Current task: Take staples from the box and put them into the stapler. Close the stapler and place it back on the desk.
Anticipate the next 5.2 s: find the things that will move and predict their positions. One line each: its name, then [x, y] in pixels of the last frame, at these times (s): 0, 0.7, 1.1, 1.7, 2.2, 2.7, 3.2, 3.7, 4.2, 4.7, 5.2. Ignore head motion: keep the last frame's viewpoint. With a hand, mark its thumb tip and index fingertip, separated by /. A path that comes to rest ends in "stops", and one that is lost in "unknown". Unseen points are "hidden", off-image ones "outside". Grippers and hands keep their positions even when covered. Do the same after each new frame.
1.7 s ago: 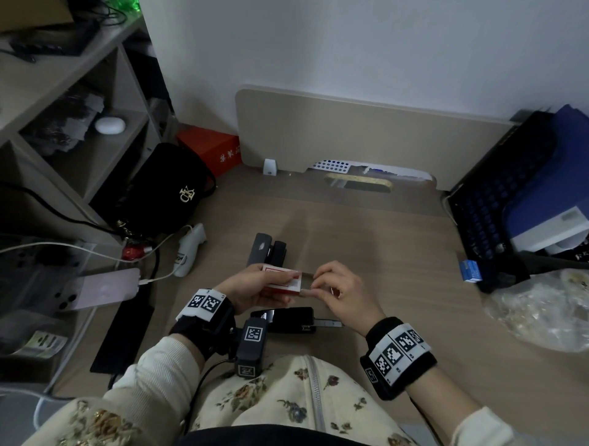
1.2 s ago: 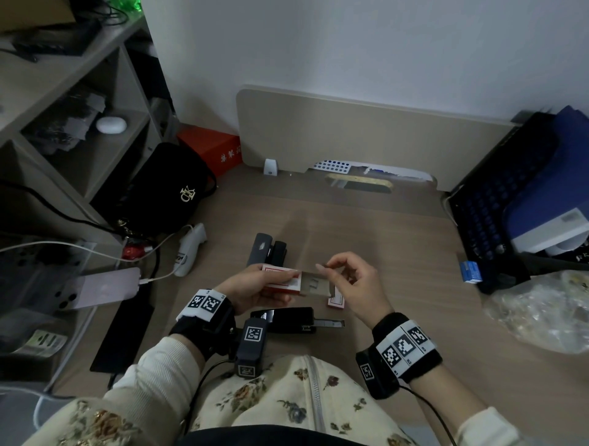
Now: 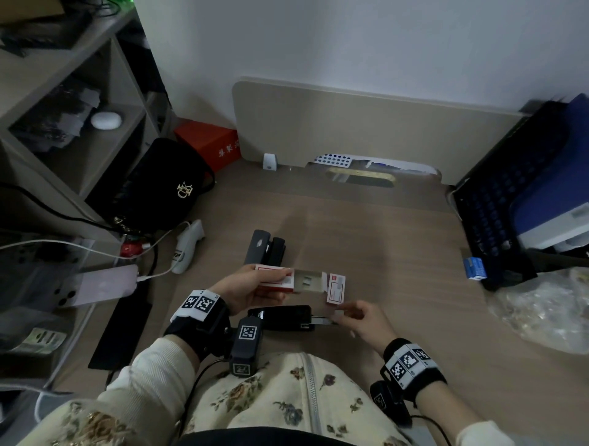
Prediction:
open red-and-white staple box with sliding tray: [291, 280] [304, 271] [299, 273] [290, 295] [307, 311] [366, 285] [379, 302] [392, 317] stops
black stapler with slide-out magazine: [284, 318] [284, 318] [284, 318] [284, 318] [284, 318] [284, 318] [284, 318] [283, 319] [290, 319] [288, 290] [290, 259]
left hand: [289, 270]/[292, 274] [287, 270]/[293, 272] [287, 270]/[293, 272] [289, 271]/[293, 277] [302, 277]/[308, 281] [299, 282]/[290, 269] [280, 285]/[279, 280] [274, 307]/[270, 298] [285, 332]/[285, 318] [293, 295]/[293, 285] [305, 259]/[302, 254]
right hand: [334, 318]/[336, 310] [339, 322]/[336, 315] [336, 324]/[334, 311] [333, 324]/[332, 308] [316, 301]/[323, 281] [361, 294]/[371, 284] [368, 313]/[388, 303] [329, 318]/[331, 314] [331, 328]/[330, 322] [329, 295]/[341, 262] [329, 250]/[340, 221]

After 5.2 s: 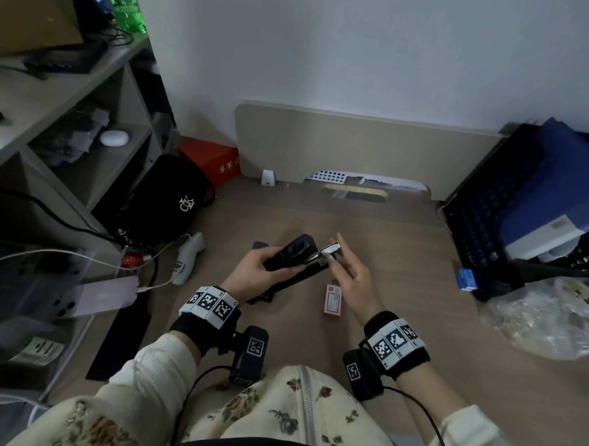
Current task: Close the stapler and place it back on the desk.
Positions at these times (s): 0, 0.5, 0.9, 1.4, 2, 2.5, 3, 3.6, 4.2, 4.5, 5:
black stapler with slide-out magazine: [291, 263] [296, 247] [300, 238] [301, 234] [304, 238] [305, 242] [305, 244] [308, 247] [307, 240] [303, 238] [299, 237]
left hand: [303, 266]/[301, 262] [308, 252]/[307, 243] [312, 246]/[311, 234] [317, 243]/[316, 235] [321, 247]/[320, 239] [321, 251]/[320, 241] [323, 253]/[322, 243] [319, 263]/[323, 236] [316, 267]/[316, 252] [313, 264]/[311, 249] [304, 263]/[303, 250]
right hand: [326, 258]/[337, 231] [324, 243]/[332, 220] [322, 237]/[339, 210] [329, 231]/[343, 208] [333, 232]/[343, 216] [333, 237]/[337, 224] [333, 232]/[335, 229] [339, 225]/[339, 224] [339, 225]/[342, 219] [333, 225]/[336, 220] [329, 226]/[331, 224]

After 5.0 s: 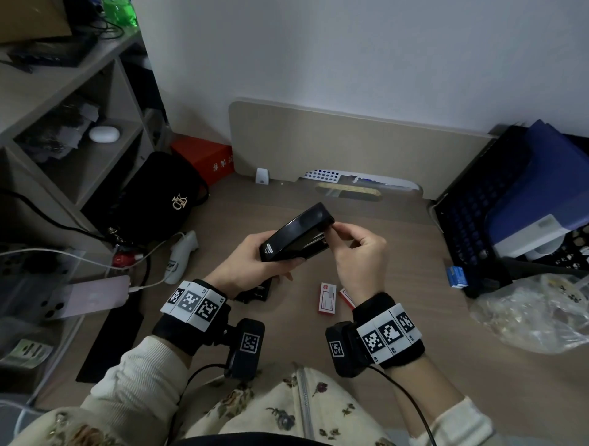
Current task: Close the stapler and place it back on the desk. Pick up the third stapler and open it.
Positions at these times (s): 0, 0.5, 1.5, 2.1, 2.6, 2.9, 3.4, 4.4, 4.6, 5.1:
black stapler with slide-out magazine: [297, 235] [298, 234] [301, 236] [302, 236] [305, 238] [306, 239] [302, 233] [298, 254] [295, 252] [293, 272]
left hand: [301, 261]/[299, 249] [301, 260]/[300, 248] [305, 260]/[303, 249] [305, 262]/[304, 249] [305, 265]/[303, 254] [307, 265]/[305, 255] [305, 260]/[302, 251] [275, 251]/[280, 244] [265, 247]/[272, 240] [257, 244]/[264, 239]
right hand: [325, 224]/[327, 223] [325, 225]/[326, 224] [323, 230]/[327, 230] [322, 231]/[325, 233] [325, 236]/[327, 238] [326, 238]/[327, 241] [326, 246]/[328, 234] [288, 271]/[297, 279] [284, 271]/[293, 282] [268, 249]/[273, 235]

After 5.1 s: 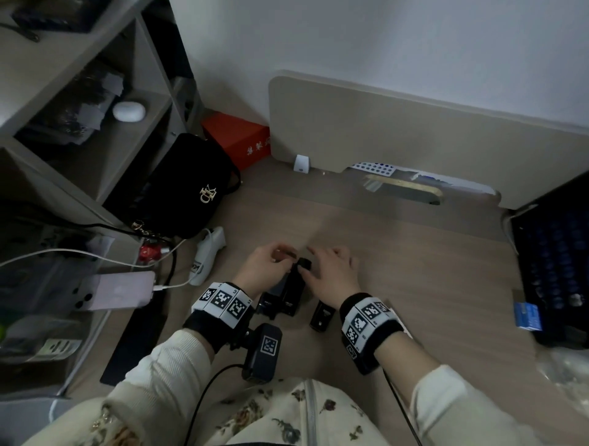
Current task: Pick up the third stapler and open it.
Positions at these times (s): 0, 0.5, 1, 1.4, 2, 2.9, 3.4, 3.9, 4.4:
black flip-top stapler: [294, 288] [294, 299] [302, 288] [312, 271] [313, 275] [315, 296] [314, 296] [313, 293] [312, 288]
left hand: [289, 260]/[298, 253] [285, 261]/[291, 257] [295, 271]/[297, 264] [317, 302]/[309, 248] [330, 320]/[332, 270] [348, 345]/[341, 330] [341, 333]/[337, 321] [337, 293]/[323, 299] [317, 278]/[316, 286]
right hand: [301, 265]/[308, 245] [287, 287]/[305, 281] [285, 303]/[292, 283] [308, 295]/[312, 273] [326, 294]/[332, 286] [345, 304]/[335, 312] [353, 303]/[344, 319] [359, 298]/[351, 325] [363, 296]/[359, 321]

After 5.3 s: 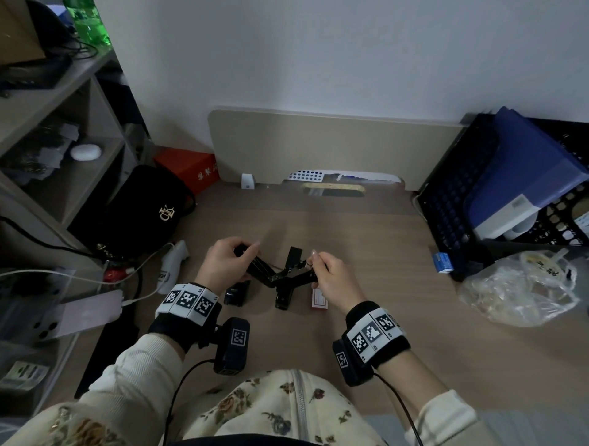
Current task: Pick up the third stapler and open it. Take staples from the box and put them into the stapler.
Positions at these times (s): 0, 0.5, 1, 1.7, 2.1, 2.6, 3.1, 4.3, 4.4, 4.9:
black flip-top stapler: [274, 277] [273, 277] [270, 276] [272, 283] [273, 319] [279, 330] stops
left hand: [260, 242]/[259, 251] [264, 245]/[263, 251] [256, 238]/[255, 246] [229, 259]/[236, 258] [223, 290]/[226, 293] [223, 293]/[229, 296] [225, 294]/[232, 296] [224, 299]/[231, 297] [224, 298]/[232, 296] [235, 286]/[242, 284]
right hand: [311, 251]/[308, 270] [297, 262]/[300, 274] [311, 261]/[311, 279] [312, 273]/[308, 290] [306, 306]/[309, 321] [316, 319]/[317, 322] [332, 302]/[341, 302] [363, 305]/[363, 309] [363, 303]/[363, 307] [318, 312]/[321, 301]

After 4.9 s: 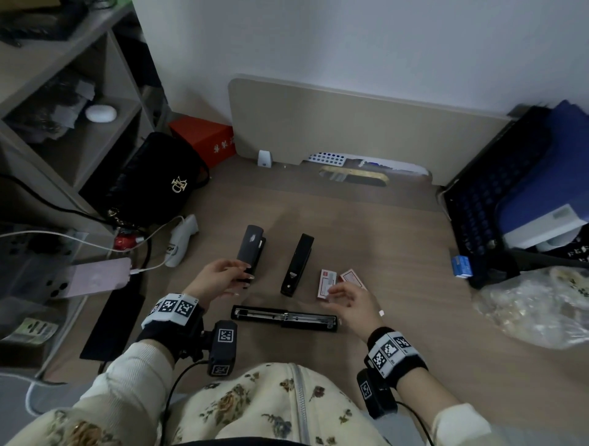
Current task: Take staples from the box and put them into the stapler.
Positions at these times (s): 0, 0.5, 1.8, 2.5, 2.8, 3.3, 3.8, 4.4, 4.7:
small closed red-and-white staple box: [327, 283] [327, 283] [327, 283] [327, 283] [327, 283] [327, 281] [332, 252] [296, 252] [282, 267]
short strip of silver staples: [328, 301] [309, 315] [303, 318] hidden hidden hidden hidden hidden hidden
left hand: [242, 269]/[249, 267] [230, 274]/[238, 274] [227, 276]/[233, 276] [237, 274]/[245, 273] [236, 264]/[246, 264] [235, 254]/[244, 255] [292, 249]/[289, 233] [311, 265]/[310, 241] [288, 255]/[303, 267]
right hand: [323, 305]/[328, 293] [300, 321]/[302, 308] [297, 330]/[301, 315] [303, 326]/[301, 316] [322, 290]/[326, 284] [319, 286]/[333, 288] [322, 253]/[329, 264] [307, 240]/[307, 264] [286, 266]/[287, 249]

